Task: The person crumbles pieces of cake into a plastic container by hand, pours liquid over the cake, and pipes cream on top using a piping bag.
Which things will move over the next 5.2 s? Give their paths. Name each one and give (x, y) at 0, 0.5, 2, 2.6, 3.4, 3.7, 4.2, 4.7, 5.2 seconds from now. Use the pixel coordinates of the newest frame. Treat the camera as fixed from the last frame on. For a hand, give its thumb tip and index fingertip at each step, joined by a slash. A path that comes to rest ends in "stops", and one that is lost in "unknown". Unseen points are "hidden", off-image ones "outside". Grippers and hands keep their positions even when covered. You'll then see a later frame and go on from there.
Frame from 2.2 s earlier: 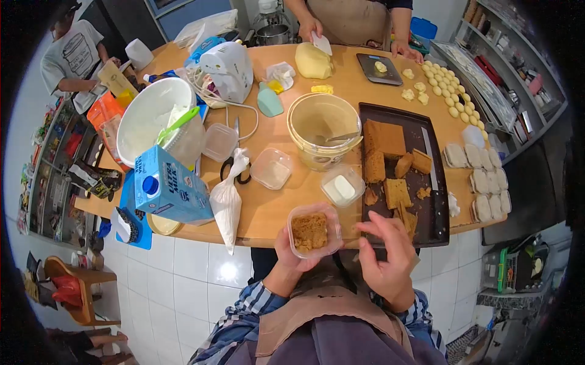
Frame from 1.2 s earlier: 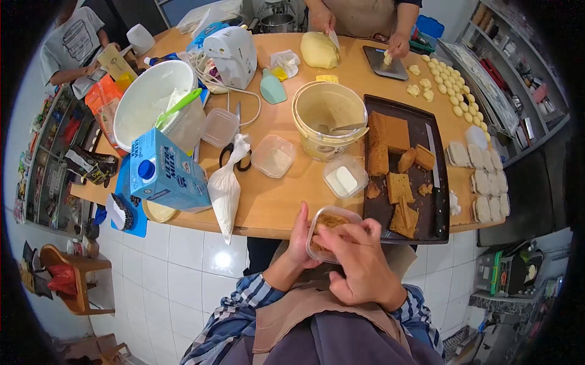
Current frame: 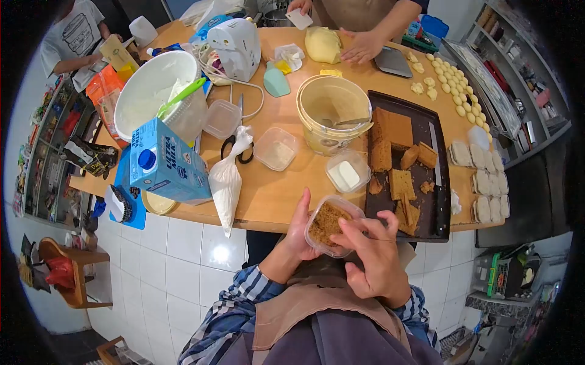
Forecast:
clear plastic container with crumbled cake: (332, 225) (332, 223) (339, 229) (338, 232) (342, 228) (342, 229) (301, 205) (297, 199) (312, 207)
clear plastic container with milk: (347, 172) (347, 172) (347, 172) (347, 172) (347, 172) (347, 172) (347, 172) (346, 176) (373, 175)
left hand: (297, 189)/(352, 204) (298, 188)/(351, 202) (318, 195)/(359, 208) (321, 197)/(357, 206) (326, 196)/(361, 211) (325, 197)/(359, 211) (265, 186)/(308, 182) (261, 182)/(304, 171) (280, 188)/(320, 184)
right hand: (348, 266)/(339, 222) (350, 264)/(339, 222) (365, 246)/(360, 222) (352, 255)/(350, 230) (338, 264)/(335, 227) (336, 265)/(333, 231) (387, 182)/(390, 176) (365, 172)/(365, 171) (396, 181)/(394, 178)

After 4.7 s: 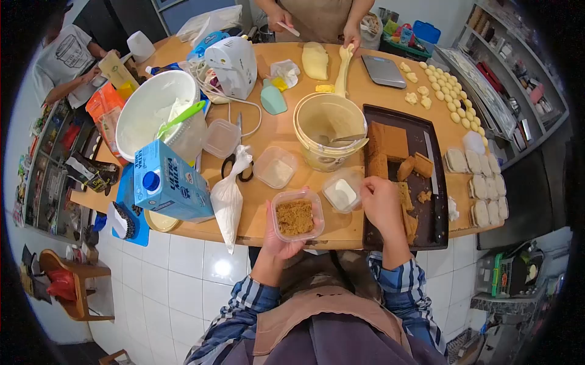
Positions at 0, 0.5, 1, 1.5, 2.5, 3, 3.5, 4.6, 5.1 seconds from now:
clear plastic container with crumbled cake: (297, 215) (312, 223) (336, 233) (335, 234) (337, 235) (337, 235) (338, 235) (351, 246) (348, 247)
clear plastic container with milk: (344, 191) (370, 191) (373, 202) (367, 207) (370, 212) (369, 213) (370, 214) (361, 201) (347, 213)
left hand: (262, 200)/(303, 188) (281, 205)/(319, 200) (305, 208)/(347, 208) (306, 208)/(349, 204) (310, 207)/(353, 204) (311, 207)/(354, 203) (313, 207)/(356, 206) (325, 214)/(364, 214) (325, 216)/(361, 214)
right hand: (362, 186)/(362, 185) (392, 195)/(390, 192) (396, 211)/(397, 205) (393, 219)/(396, 209) (396, 225)/(401, 216) (397, 224)/(401, 215) (398, 225)/(402, 216) (390, 212)/(394, 203) (378, 225)/(383, 215)

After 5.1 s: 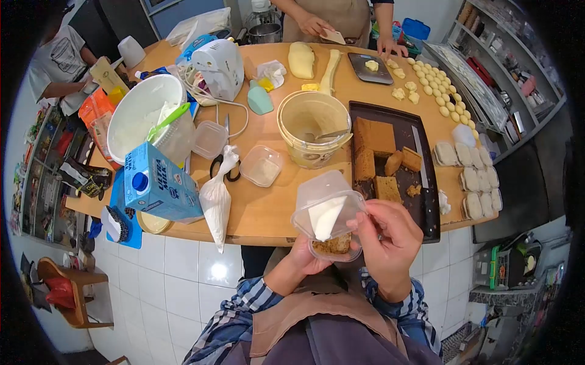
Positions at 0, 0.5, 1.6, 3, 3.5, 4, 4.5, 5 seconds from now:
clear plastic container with crumbled cake: (335, 243) (326, 239) (338, 239) (330, 237) (335, 241) (335, 241) (270, 235) (263, 217)
clear plastic container with milk: (327, 206) (339, 207) (357, 186) (363, 189) (341, 191) (336, 187) (333, 193) (333, 191)
left hand: (311, 212)/(347, 209) (298, 205)/(339, 200) (307, 211)/(351, 214) (300, 209)/(345, 211) (308, 210)/(351, 213) (310, 211)/(353, 213) (240, 220)/(278, 212) (222, 221)/(268, 196)
right hand: (361, 218)/(366, 207) (370, 220)/(376, 210) (386, 201)/(390, 192) (392, 205)/(395, 196) (372, 207)/(376, 198) (367, 202)/(371, 192) (355, 196)/(352, 194) (362, 194)/(367, 186)

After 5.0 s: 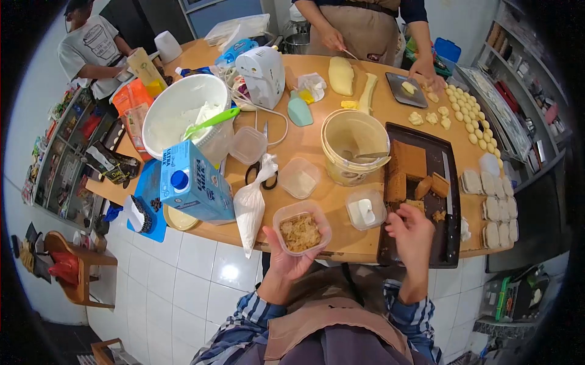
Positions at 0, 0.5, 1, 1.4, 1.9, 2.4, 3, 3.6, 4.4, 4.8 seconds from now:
clear plastic container with crumbled cake: (302, 229) (304, 223) (310, 227) (321, 226) (328, 220) stops
crumpled white tissue: (464, 230) (464, 230) (464, 230) (464, 230) (464, 230) (464, 230) (423, 271) (422, 240) (396, 252) (401, 259)
left hand: (258, 228)/(306, 209) (275, 234)/(290, 200) (279, 225)/(306, 202) (309, 221)/(311, 209) (314, 220)/(312, 223) (298, 231)/(288, 212) (425, 293)/(438, 252) (418, 245)/(424, 219) (401, 231)/(406, 242) (401, 259)/(408, 251)
right hand: (394, 215)/(398, 208) (459, 258)/(466, 251) (467, 260)/(474, 254) (463, 259)/(470, 254) (466, 263)/(475, 257) (478, 244)/(482, 231) (426, 272)/(427, 259) (424, 247)/(428, 239) (406, 259)/(419, 237) (411, 269)/(417, 255)

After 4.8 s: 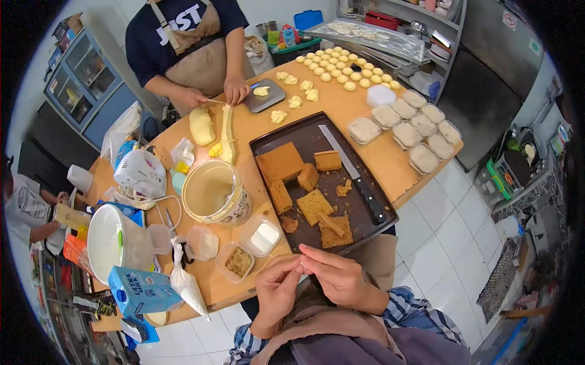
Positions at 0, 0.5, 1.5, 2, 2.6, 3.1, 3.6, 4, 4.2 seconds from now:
crumpled white tissue: (301, 266) (307, 266) (208, 239) (180, 228) stops
piping bag of white cream: (185, 282) (185, 282) (185, 282) (185, 282) (185, 278) (275, 294) (338, 258) (365, 231) (364, 234)
left hand: (299, 267)/(301, 257) (300, 275)/(298, 260) (180, 221)/(174, 218) (203, 312)/(177, 311) (197, 294)/(171, 290) (265, 315)/(243, 290) (245, 312)/(205, 295) (242, 298)/(199, 283) (254, 291)/(205, 273)
right hand: (314, 271)/(304, 259) (310, 273)/(305, 263) (340, 269)/(342, 258) (348, 254)/(350, 249) (332, 269)/(333, 263) (246, 318)/(233, 268) (384, 226)/(360, 244) (424, 209)/(398, 229) (423, 213)/(396, 232)

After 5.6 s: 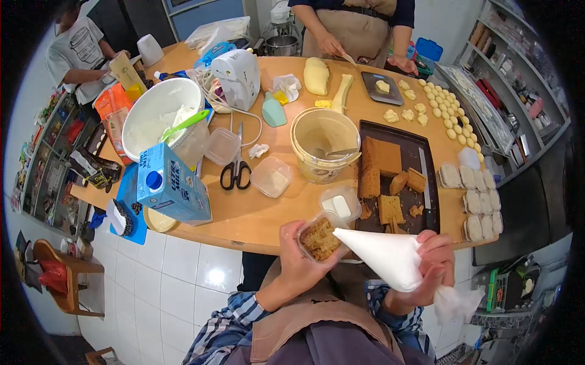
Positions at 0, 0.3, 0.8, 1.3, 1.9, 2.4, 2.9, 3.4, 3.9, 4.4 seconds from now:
clear plastic container with crumbled cake: (321, 237) (331, 243) (332, 243) (332, 244) (332, 245) (333, 243) (335, 244) (336, 245) (337, 248) (324, 242)
piping bag of white cream: (391, 257) (382, 258) (378, 255) (374, 257) (375, 256) (371, 261) (368, 264) (366, 266) (364, 268) (394, 258)
left hand: (340, 249)/(305, 221) (345, 254)/(321, 228) (347, 253)/(323, 229) unknown
right hand: (441, 267)/(424, 269) (412, 270)/(408, 278) (401, 263)/(402, 279) (394, 265)/(398, 278) (394, 262)/(400, 278) (394, 264)/(402, 284) (392, 265)/(404, 287) (386, 266)/(405, 286) (383, 266)/(402, 284) (442, 253)/(433, 261)

